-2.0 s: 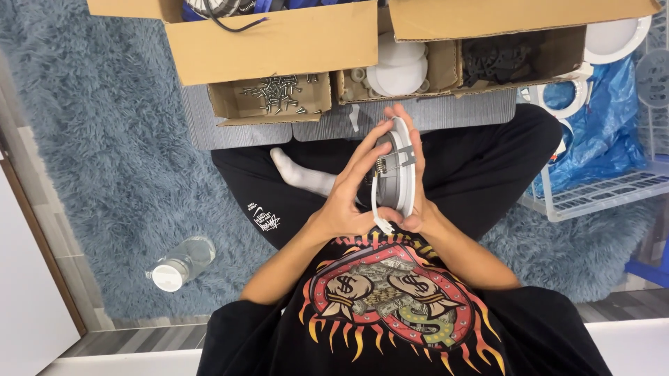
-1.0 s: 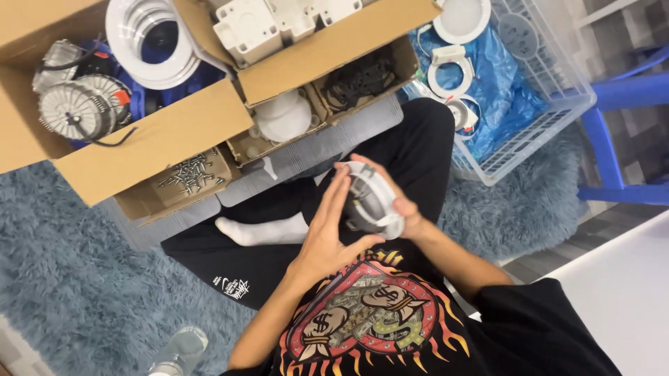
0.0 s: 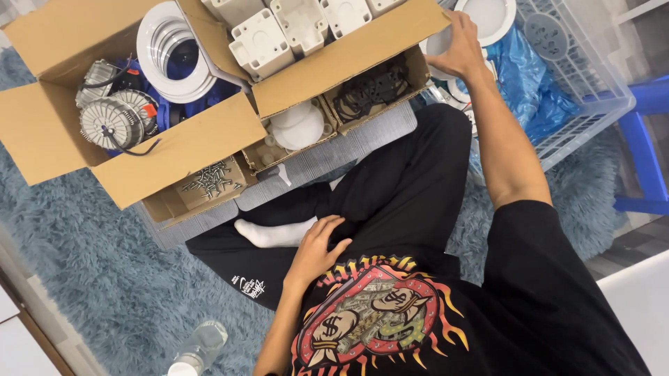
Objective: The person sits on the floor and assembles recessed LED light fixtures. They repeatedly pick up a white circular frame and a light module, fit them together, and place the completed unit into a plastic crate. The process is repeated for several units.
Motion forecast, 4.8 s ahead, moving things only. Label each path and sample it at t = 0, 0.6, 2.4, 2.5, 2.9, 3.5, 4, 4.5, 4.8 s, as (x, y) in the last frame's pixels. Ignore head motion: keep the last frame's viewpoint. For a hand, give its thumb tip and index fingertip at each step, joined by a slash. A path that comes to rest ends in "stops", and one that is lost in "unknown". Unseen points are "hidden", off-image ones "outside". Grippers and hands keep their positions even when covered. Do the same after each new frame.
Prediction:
assembled downlight with gray clips: (439, 50) (444, 41) (424, 89) (424, 89) hidden hidden hidden hidden hidden
white circular frame: (172, 51) (172, 51) hidden hidden (216, 158) (236, 154) (230, 159) (221, 162) (221, 162)
frosted white diffuser disc: (297, 126) (297, 126) (297, 126) (297, 126) (297, 126) (297, 130) (297, 134) (281, 182) (280, 189)
right hand: (418, 56)/(443, 10) (431, 38)/(442, 19) (409, 140)/(414, 135) (394, 158)/(394, 149) (289, 175)/(286, 150) (274, 153)/(294, 144) (306, 170)/(301, 144) (299, 189)/(289, 177) (300, 191)/(290, 181)

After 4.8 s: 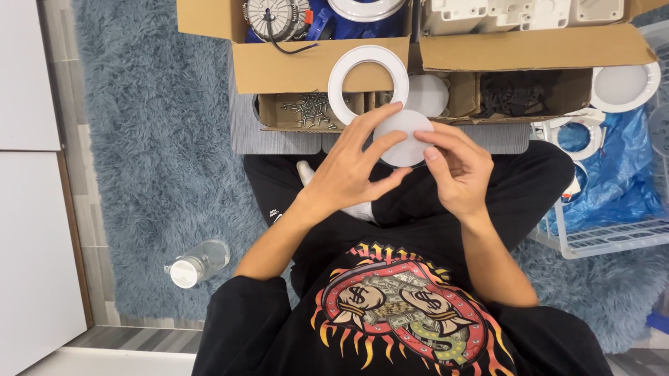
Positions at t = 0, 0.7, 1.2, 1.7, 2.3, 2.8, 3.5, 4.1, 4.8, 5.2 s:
frosted white diffuser disc: (403, 138) (365, 88) (368, 88) (371, 87) (366, 85) (359, 89) (359, 89) (359, 89) (359, 89) hidden
round finned LED module with orange clips: (273, 14) (273, 14) (273, 14) (273, 14) (273, 14) (270, 10) (302, 68) (379, 166) (368, 126) (361, 93)
left hand: (410, 166)/(408, 134) (374, 116)/(363, 85) (372, 117)/(362, 100) (358, 101)/(356, 93) (366, 99)/(347, 83) (293, 8)/outside (353, 84)/(319, 17) (399, 190)/(392, 136) (369, 139)/(362, 93) (360, 105)/(358, 63)
right hand: (430, 146)/(420, 133) (451, 150)/(421, 139) (446, 151)/(416, 142) (389, 124)/(396, 105) (389, 126)/(396, 109) (392, 144)/(396, 131) (407, 142)/(409, 124) (397, 174)/(406, 134) (399, 116)/(410, 98) (389, 85)/(409, 83)

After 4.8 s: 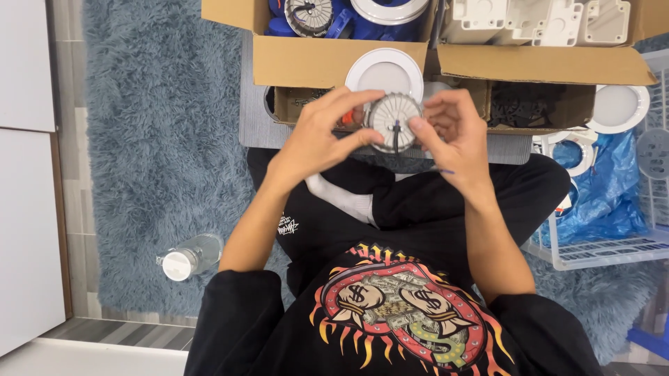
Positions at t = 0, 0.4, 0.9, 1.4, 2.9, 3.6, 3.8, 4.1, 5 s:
white circular frame: (385, 87) (385, 87) (385, 87) (385, 87) (386, 89) (410, 149) (416, 160) (417, 160) (444, 175)
round finned LED module with orange clips: (394, 122) (389, 90) (386, 89) (385, 89) (384, 91) (390, 155) (395, 164) (395, 164) (424, 179)
left hand: (386, 138)/(383, 94) (377, 106)/(378, 66) (374, 100)/(373, 64) (374, 102)/(373, 66) (381, 121)/(401, 74) (404, 190)/(401, 127) (409, 199)/(404, 137) (404, 197)/(403, 141) (432, 201)/(433, 147)
right hand: (413, 120)/(425, 103) (406, 89)/(425, 88) (400, 88)/(421, 88) (399, 89)/(418, 89) (397, 90)/(407, 81) (416, 213)/(434, 106) (402, 221)/(438, 117) (401, 223)/(432, 118) (436, 229)/(454, 130)

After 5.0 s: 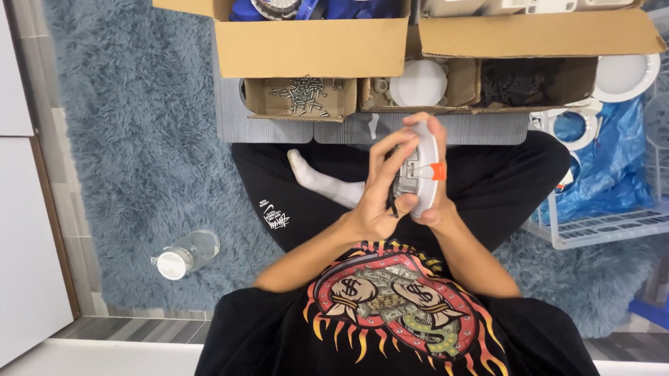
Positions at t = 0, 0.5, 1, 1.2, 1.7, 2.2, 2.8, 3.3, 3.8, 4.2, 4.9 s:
white circular frame: (426, 170) (450, 174) (535, 191) (640, 154) (583, 79) hidden hidden hidden hidden hidden hidden
round finned LED module with orange clips: (408, 173) (434, 177) (523, 190) (634, 144) hidden hidden hidden hidden hidden hidden hidden
white circular frame: outside outside outside outside outside outside outside (354, 9) (346, 46) (339, 78) (367, 84)
left hand: (415, 199)/(414, 140) (442, 198)/(443, 144) (459, 225)/(460, 171) (437, 225)/(442, 192) (414, 229)/(419, 205) (409, 225)/(416, 202) outside unknown
right hand: (423, 225)/(440, 118) (465, 205)/(454, 124) (586, 219)/(546, 142) outside (561, 78)/(594, 53) (553, 81)/(571, 75) (530, 129)/(553, 119) (527, 135)/(541, 126) (549, 132)/(563, 125) (478, 117)/(475, 109) (421, 94)/(431, 76)

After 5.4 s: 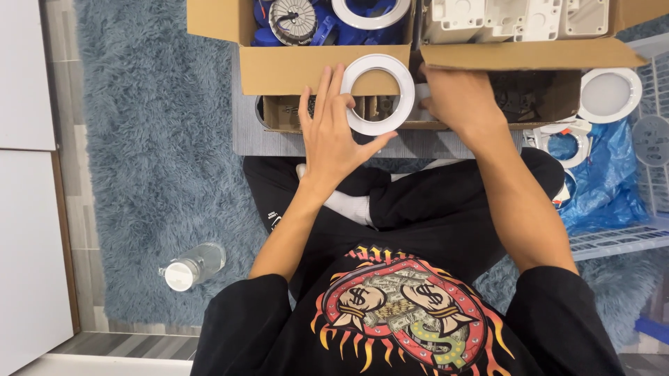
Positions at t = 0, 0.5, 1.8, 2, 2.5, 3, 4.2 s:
frosted white diffuser disc: (422, 96) (429, 105) (396, 122) (376, 100) stops
left hand: (395, 129)/(353, 111) (397, 136)/(351, 96) (404, 146)/(390, 112) (388, 125)/(367, 86) (383, 120)/(365, 84) (381, 124)/(366, 87) (379, 110)/(371, 97)
right hand: (426, 102)/(430, 81) (441, 98)/(440, 91) (428, 130)/(432, 116) (436, 137)/(436, 126) (412, 157)/(407, 151) (410, 157)/(404, 151) (404, 159)/(398, 153)

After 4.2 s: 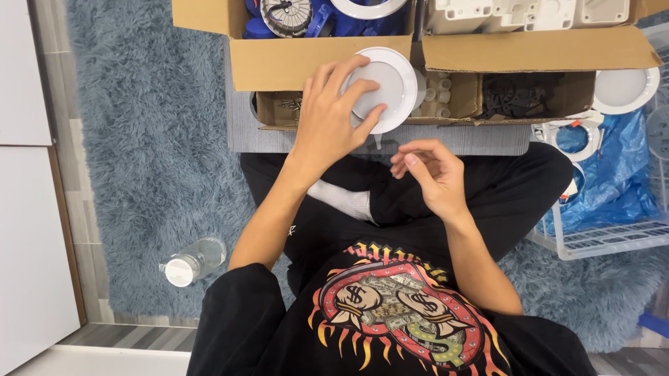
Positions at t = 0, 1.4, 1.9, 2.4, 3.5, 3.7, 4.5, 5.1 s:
round finned LED module with orange clips: hidden hidden hidden hidden (392, 169) (392, 164) (378, 94) (377, 90)
right hand: (407, 157)/(401, 150) (404, 167)/(397, 162) (405, 167)/(398, 161) (412, 160)/(405, 155) (414, 170)/(421, 142) (416, 161)/(426, 138) (399, 93)/(414, 93) (396, 87)/(408, 84)

